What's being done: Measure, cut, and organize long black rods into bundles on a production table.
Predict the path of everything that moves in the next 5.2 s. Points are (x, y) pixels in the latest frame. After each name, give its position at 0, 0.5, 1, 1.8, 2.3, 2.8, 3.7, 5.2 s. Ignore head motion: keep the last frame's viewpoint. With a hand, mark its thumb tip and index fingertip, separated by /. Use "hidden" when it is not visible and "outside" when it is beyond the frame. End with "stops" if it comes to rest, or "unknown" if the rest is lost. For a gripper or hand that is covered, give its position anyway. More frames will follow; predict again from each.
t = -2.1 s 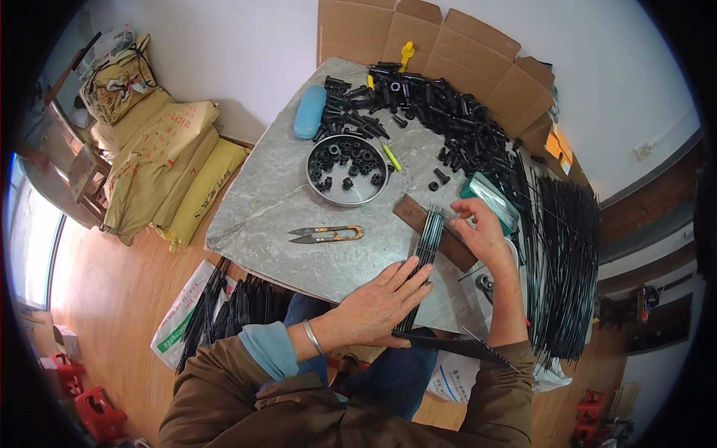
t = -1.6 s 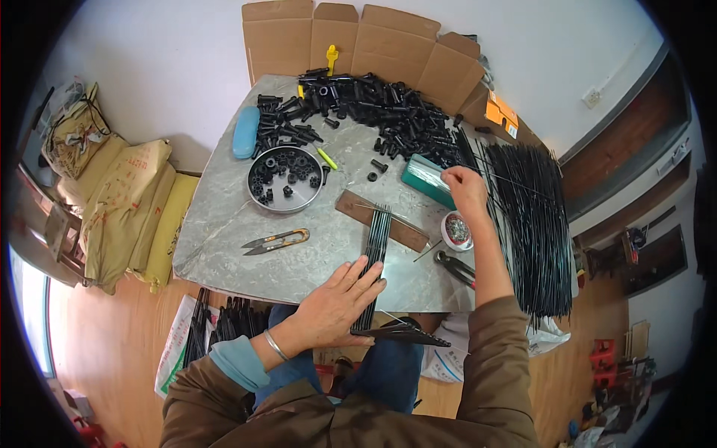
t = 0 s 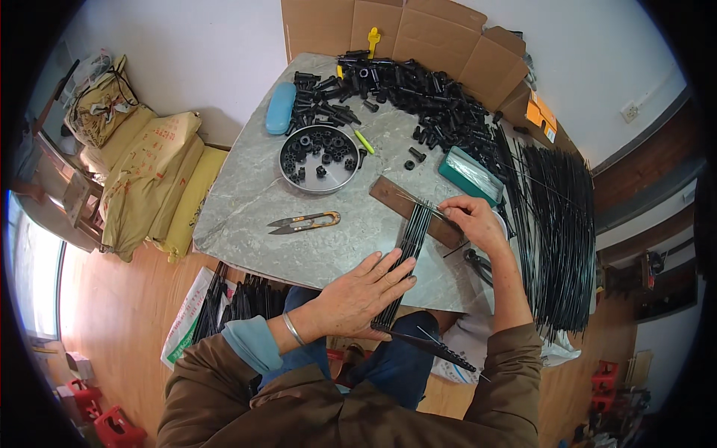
bundle of black umbrella ribs: hidden (400, 271) (401, 272) (402, 272) (401, 271) (402, 271) (392, 262) (371, 326)
right hand: (449, 213)/(443, 210) (449, 211)/(443, 208) (448, 211)/(442, 209) (440, 205)/(435, 203) (449, 212)/(447, 210) (447, 209)/(445, 207) (421, 247)/(408, 227) (353, 357)/(348, 354)

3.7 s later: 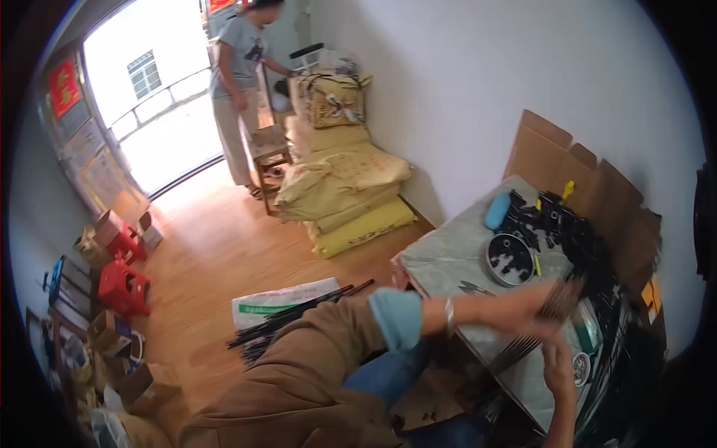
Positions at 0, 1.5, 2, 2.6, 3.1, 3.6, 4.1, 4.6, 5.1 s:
bundle of black umbrella ribs: (529, 336) (469, 386) (452, 409) (433, 438) (431, 439) (427, 434) (435, 429) (452, 426) (462, 427)
left hand: (552, 335)/(570, 311) (484, 388)/(481, 394) (468, 416)/(465, 418) (485, 409)/(482, 424) (478, 417)/(488, 410) (468, 412)/(478, 410) (550, 325)/(543, 330) (601, 301)/(602, 301) (599, 298)/(604, 291)
right hand: (544, 339)/(541, 325) (416, 411)/(411, 409) (384, 436)/(383, 429) outside (494, 417)/(495, 416) (469, 436)/(467, 426) (463, 407)/(456, 396) (474, 408)/(469, 398) (479, 409)/(473, 400)

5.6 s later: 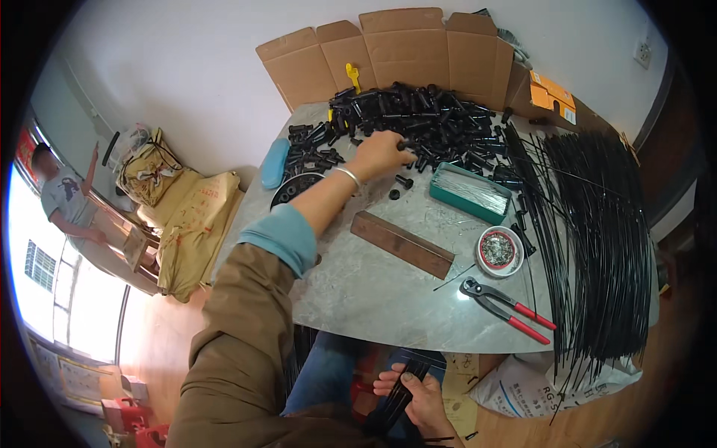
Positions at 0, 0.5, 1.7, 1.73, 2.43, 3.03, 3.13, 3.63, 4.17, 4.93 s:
bundle of black umbrella ribs: (392, 405) (377, 413) (357, 420) (354, 423) stops
thin metal wire: (421, 357) (406, 370) (384, 371) (381, 374) (379, 380) (378, 378) (378, 378) (377, 379) (375, 377) (372, 373)
long black plastic runner sleeve: (403, 144) hidden (338, 350) (335, 352) (333, 349) (333, 348) (334, 348) (334, 348) (328, 342) (323, 364)
left hand: (406, 156)/(399, 147) (414, 150)/(407, 137) (358, 359)/(368, 352) (355, 361)/(365, 353) (356, 361)/(360, 353) (357, 360)/(362, 352) (358, 361)/(364, 353) (358, 362)/(364, 355) (351, 354)/(364, 347) (351, 377)/(356, 365)
right hand: (405, 373)/(393, 367) (385, 389)/(373, 379) (368, 388)/(363, 384) (366, 389)/(360, 385) (364, 395)/(357, 390) (365, 394)/(357, 389) (365, 393)/(357, 389) (364, 393)/(357, 391) (354, 394)/(352, 389) (350, 394)/(346, 394)

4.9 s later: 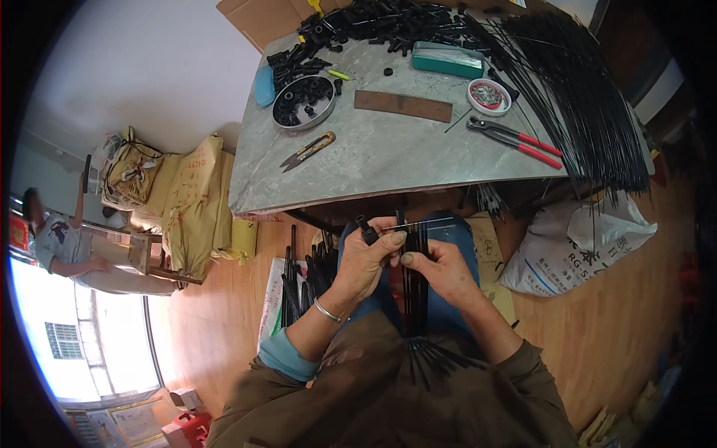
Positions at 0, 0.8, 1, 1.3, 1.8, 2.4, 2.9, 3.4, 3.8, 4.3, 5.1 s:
long black plastic runner sleeve: (367, 232) (370, 241) (375, 238) (352, 213) (401, 204) (402, 205) (399, 210) (400, 211) (403, 209) (402, 212) (411, 210)
left hand: (399, 233)/(400, 223) (400, 244)/(404, 233) (402, 244)/(408, 235) (371, 201)/(392, 210) (409, 188)/(420, 207) (402, 195)/(416, 196) (397, 197)/(415, 201) (398, 200)/(411, 201) (392, 209)/(401, 201) (407, 245)/(407, 223) (412, 242)/(411, 226)
right hand: (404, 254)/(399, 259) (407, 260)/(404, 260) (405, 253)/(407, 239) (399, 253)/(403, 243) (402, 251)/(404, 249) (404, 248)/(406, 248) (405, 248)/(405, 246) (405, 247)/(405, 244) (406, 248)/(404, 242) (406, 258)/(406, 255) (410, 257)/(411, 256)

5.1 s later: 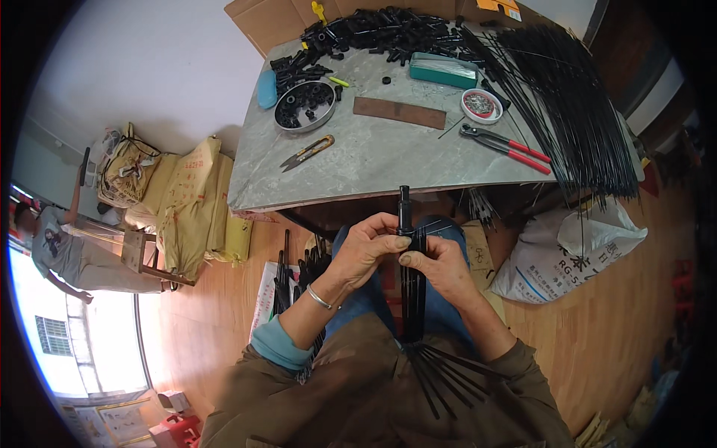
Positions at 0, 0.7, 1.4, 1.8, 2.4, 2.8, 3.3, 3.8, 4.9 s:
bundle of black umbrella ribs: (412, 297) (413, 299) (415, 298) (424, 311) (417, 300) (417, 306) (419, 309) (398, 283) (405, 269)
thin metal wire: (418, 230) (419, 231) (423, 232) hidden hidden hidden hidden hidden (423, 212)
long black plastic runner sleeve: (404, 211) (406, 211) (410, 211) (420, 211) (434, 212) (431, 216) (427, 212) (425, 180) (413, 186)
left hand: (405, 240)/(404, 226) (405, 242)/(403, 227) (408, 245)/(411, 226) (427, 247)/(426, 232) (420, 252)/(424, 235) (413, 261)/(412, 241) (414, 263)/(414, 233) (413, 238)/(414, 223) (406, 213)/(405, 205)
right hand: (403, 255)/(404, 255) (403, 256)/(406, 259) (410, 258)/(407, 257) (427, 243)/(413, 245) (437, 247)/(424, 242) (437, 246)/(424, 224) (436, 242)/(424, 227) (414, 215)/(411, 208) (406, 229)/(408, 225)

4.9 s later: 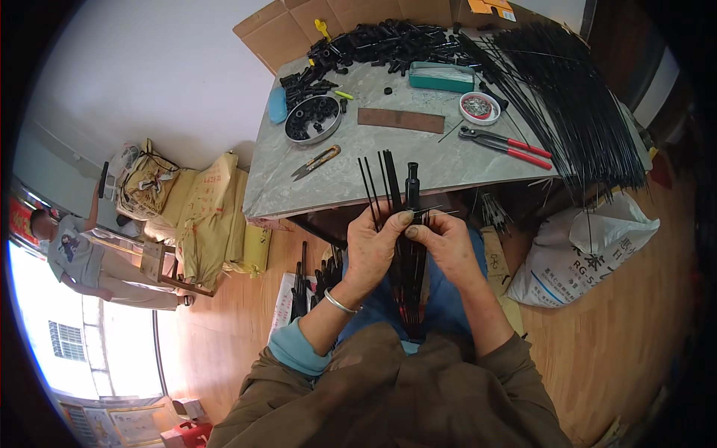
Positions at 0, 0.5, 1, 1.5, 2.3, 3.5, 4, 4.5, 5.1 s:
bundle of black umbrella ribs: (408, 269) (405, 268) (405, 268) (402, 270) (401, 273) (395, 275) stops
thin metal wire: (423, 213) (420, 212) (418, 212) (420, 215) (422, 220) (411, 216) stops
long black plastic runner sleeve: (412, 188) (403, 189) (402, 192) (402, 192) (405, 194) (391, 197) (386, 195) stops
left hand: (406, 213)/(405, 207) (400, 214)/(399, 209) (397, 218)/(395, 209) (398, 216)/(398, 208) (402, 219)/(401, 209) (398, 220)/(401, 213) (388, 215)/(388, 207) stops
right hand: (408, 230)/(411, 227) (403, 230)/(406, 232) (399, 230)/(399, 229) (402, 229)/(401, 230) (396, 235)/(400, 233) (391, 238)/(404, 243) stops

